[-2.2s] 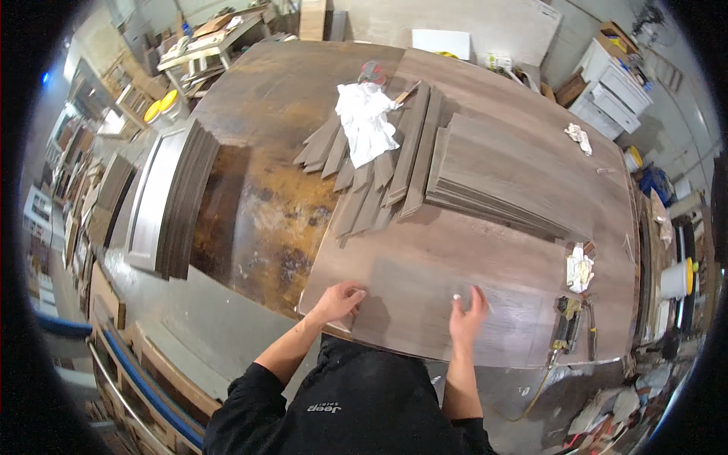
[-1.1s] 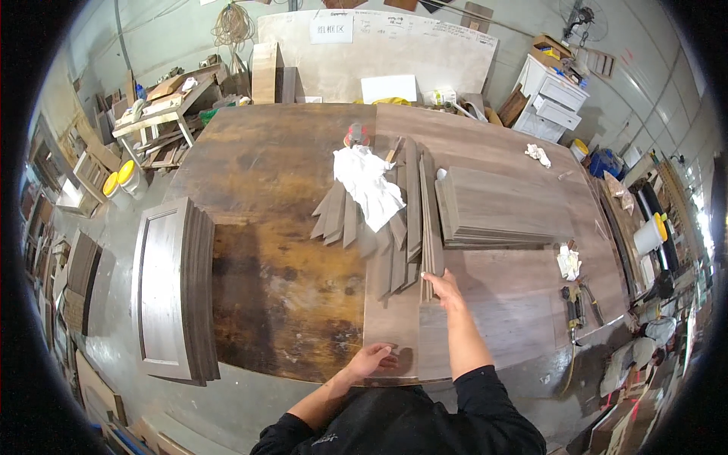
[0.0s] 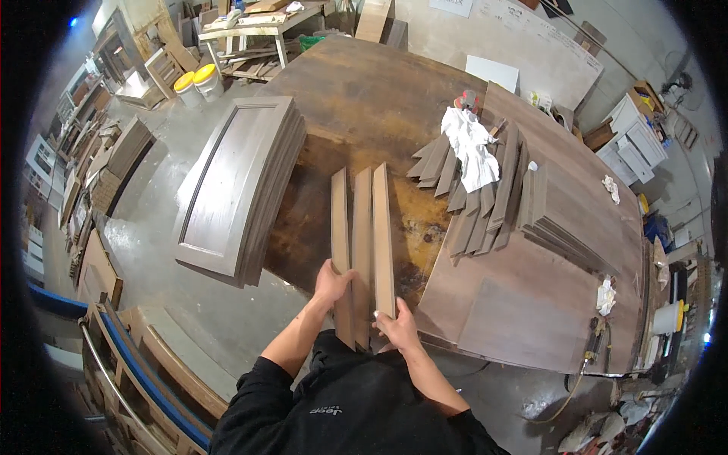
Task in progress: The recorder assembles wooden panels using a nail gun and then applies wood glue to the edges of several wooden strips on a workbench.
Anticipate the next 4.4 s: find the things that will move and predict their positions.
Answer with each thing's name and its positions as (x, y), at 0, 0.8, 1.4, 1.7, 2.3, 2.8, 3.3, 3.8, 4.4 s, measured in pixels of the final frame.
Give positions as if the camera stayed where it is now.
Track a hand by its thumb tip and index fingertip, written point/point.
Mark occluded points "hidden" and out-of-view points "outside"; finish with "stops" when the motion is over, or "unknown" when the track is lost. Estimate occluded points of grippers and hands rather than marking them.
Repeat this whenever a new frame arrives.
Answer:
bunch of four long mitered wooden strips: (362, 248) (356, 243) (346, 242) (341, 238) (342, 227) (338, 229) stops
left hand: (355, 269)/(343, 264) (340, 280)/(333, 259) (349, 292)/(351, 267) (341, 287)/(342, 264) (353, 283)/(347, 254) (349, 283)/(344, 254) (355, 286)/(349, 258) stops
right hand: (377, 313)/(380, 305) (387, 305)/(401, 280) (365, 306)/(372, 289) (360, 306)/(364, 288) (457, 287)/(465, 277) (455, 213)/(458, 203) (414, 176)/(437, 159) (461, 178)/(479, 166) (501, 206)/(517, 199)

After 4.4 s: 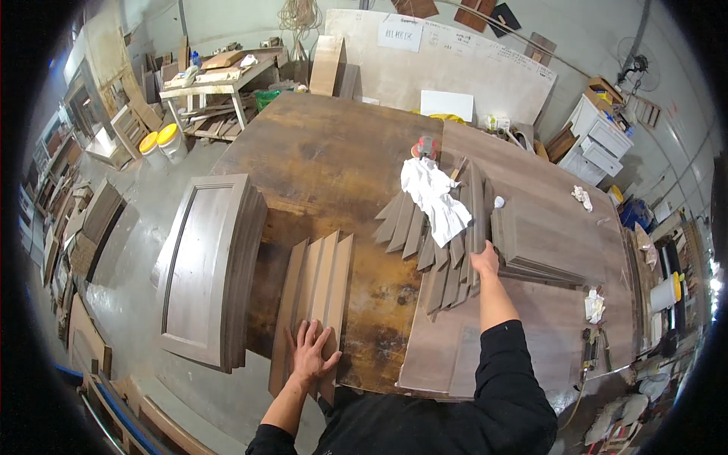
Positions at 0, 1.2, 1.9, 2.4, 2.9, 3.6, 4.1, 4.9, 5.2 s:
pair of long mitered wooden strips: (478, 222) (351, 312) (354, 313) (355, 314) (352, 312) (345, 308) stops
bunch of short mitered wooden strips: (403, 225) (403, 225) (403, 225) (403, 225) (403, 225) (403, 225) (403, 225) (400, 218) (390, 255)
left hand: (340, 353)/(330, 328) (333, 345)/(321, 324) (302, 351)/(289, 328) (300, 350)/(286, 326) (328, 363)/(322, 339) (307, 352)/(293, 330) (373, 366)/(366, 346) (382, 361)/(373, 341) (380, 358)/(372, 340)
right hand: (474, 250)/(489, 239) (365, 358)/(368, 357) (366, 364)/(376, 346) (364, 365)/(375, 345) (364, 365)/(375, 346) (425, 307)/(440, 294) (419, 268)/(431, 254) (393, 238)/(410, 212) (395, 282)/(405, 248)

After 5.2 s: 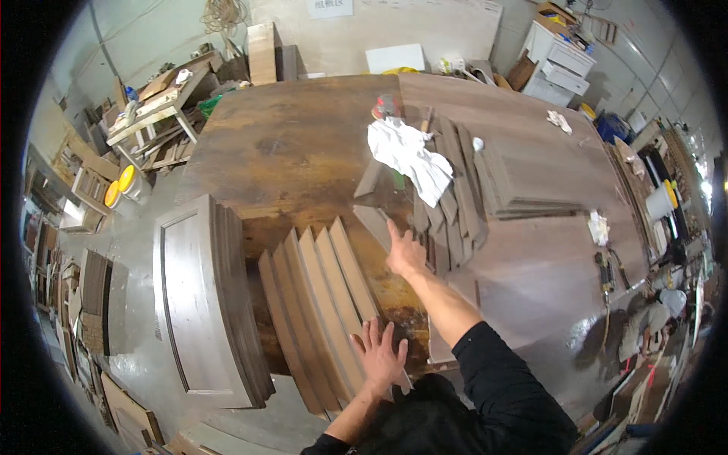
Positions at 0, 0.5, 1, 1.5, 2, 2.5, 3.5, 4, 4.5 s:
bunch of short mitered wooden strips: (381, 231) (413, 313) (430, 323) (424, 325) (426, 324) (426, 323) (422, 329) (422, 329) (420, 321)
short mitered wooden strip: (419, 215) (419, 215) (419, 215) (419, 215) (419, 215) (419, 215) (420, 213) (456, 255) (471, 313)
left hand: (405, 340)/(390, 324) (411, 339)/(402, 318) (425, 354)/(424, 330) (424, 356)/(421, 330) (424, 355)/(423, 330) (411, 345)/(412, 326) (412, 347)/(408, 328) (413, 345)/(410, 326) (446, 355)/(451, 331)
right hand: (395, 257)/(394, 218) (426, 332)/(428, 319) (453, 332)/(456, 320) (463, 325)/(469, 313) (448, 340)/(457, 321) (446, 341)/(455, 321) (426, 222)/(433, 209) (467, 280)/(471, 263) (470, 337)/(475, 325)

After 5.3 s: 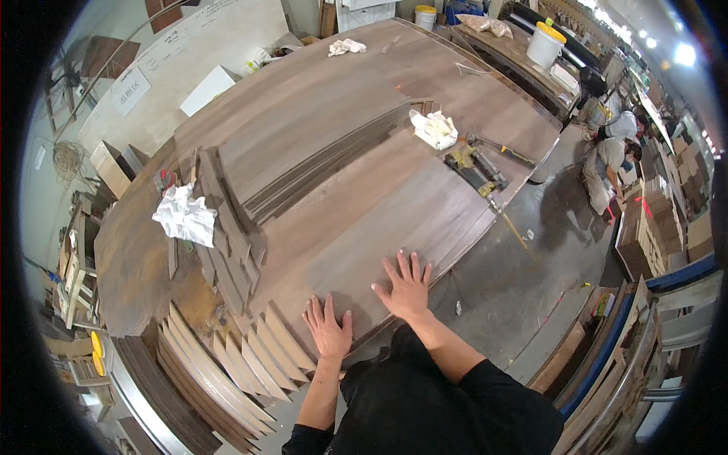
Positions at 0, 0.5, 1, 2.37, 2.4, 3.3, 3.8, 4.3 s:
pair of long mitered wooden strips: (216, 373) (216, 373) (216, 373) (216, 373) (216, 373) (212, 374) (191, 376) (191, 376)
small white glue squeeze bag: (441, 130) (441, 130) (451, 132) (292, 384) (290, 380) (273, 387) (199, 368) (171, 337)
left hand: (349, 313)/(330, 295) (350, 312)/(330, 297) (352, 314)/(331, 300) (309, 408)/(300, 393) (305, 412)/(294, 394) (215, 390)/(200, 383) (230, 424)/(218, 416) outside
right hand: (378, 285)/(388, 258) (454, 141)/(456, 133) (459, 131)/(459, 128) (299, 386)/(288, 373) (298, 378)/(288, 368) (280, 363)/(272, 369) (194, 364)/(200, 360) (165, 339)/(170, 333)

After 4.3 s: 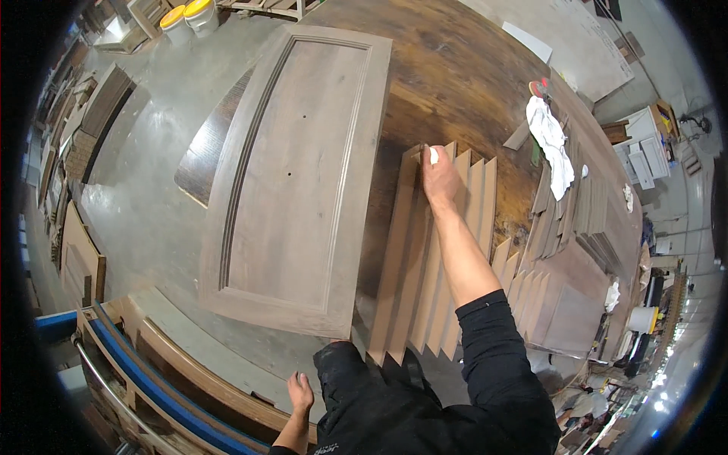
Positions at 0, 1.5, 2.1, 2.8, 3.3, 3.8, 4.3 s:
small white glue squeeze bag: (432, 156) (411, 301) (399, 352) (448, 251) (444, 165) (442, 166) (438, 213)
left hand: (304, 374)/(297, 370) (307, 344)/(305, 344) (307, 342)/(305, 343) (307, 345)/(306, 350) (301, 356)/(305, 361) (305, 345)/(308, 351) (309, 346)/(310, 350)
right hand: (425, 147)/(429, 149) (404, 295)/(409, 295) (388, 343)/(395, 344) (454, 240)/(447, 240) (447, 154)/(447, 156) (443, 154)/(447, 158) (441, 201)/(443, 200)

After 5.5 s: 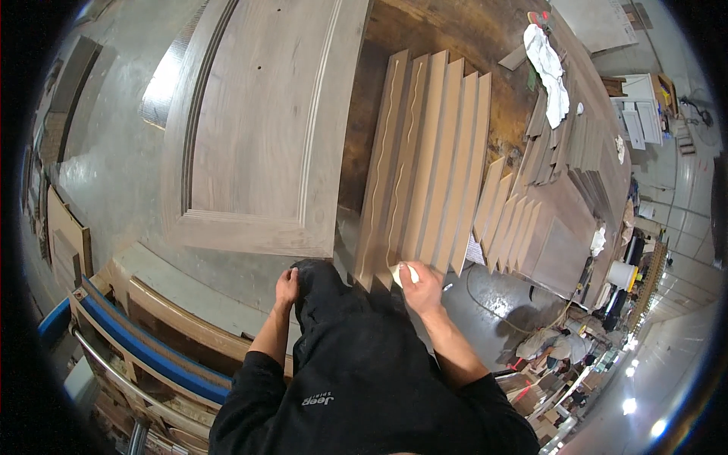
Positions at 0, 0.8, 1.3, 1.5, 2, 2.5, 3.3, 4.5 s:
small white glue squeeze bag: (403, 274) (421, 156) (438, 163) (449, 127) (449, 70) (442, 91) (431, 208) (463, 101)
right hand: (400, 266)/(403, 262) (418, 147)/(419, 144) (434, 152)/(436, 149) (452, 114)/(449, 118) (451, 58)/(453, 64) (446, 81)/(448, 84) (431, 200)/(433, 200) (471, 92)/(470, 96)

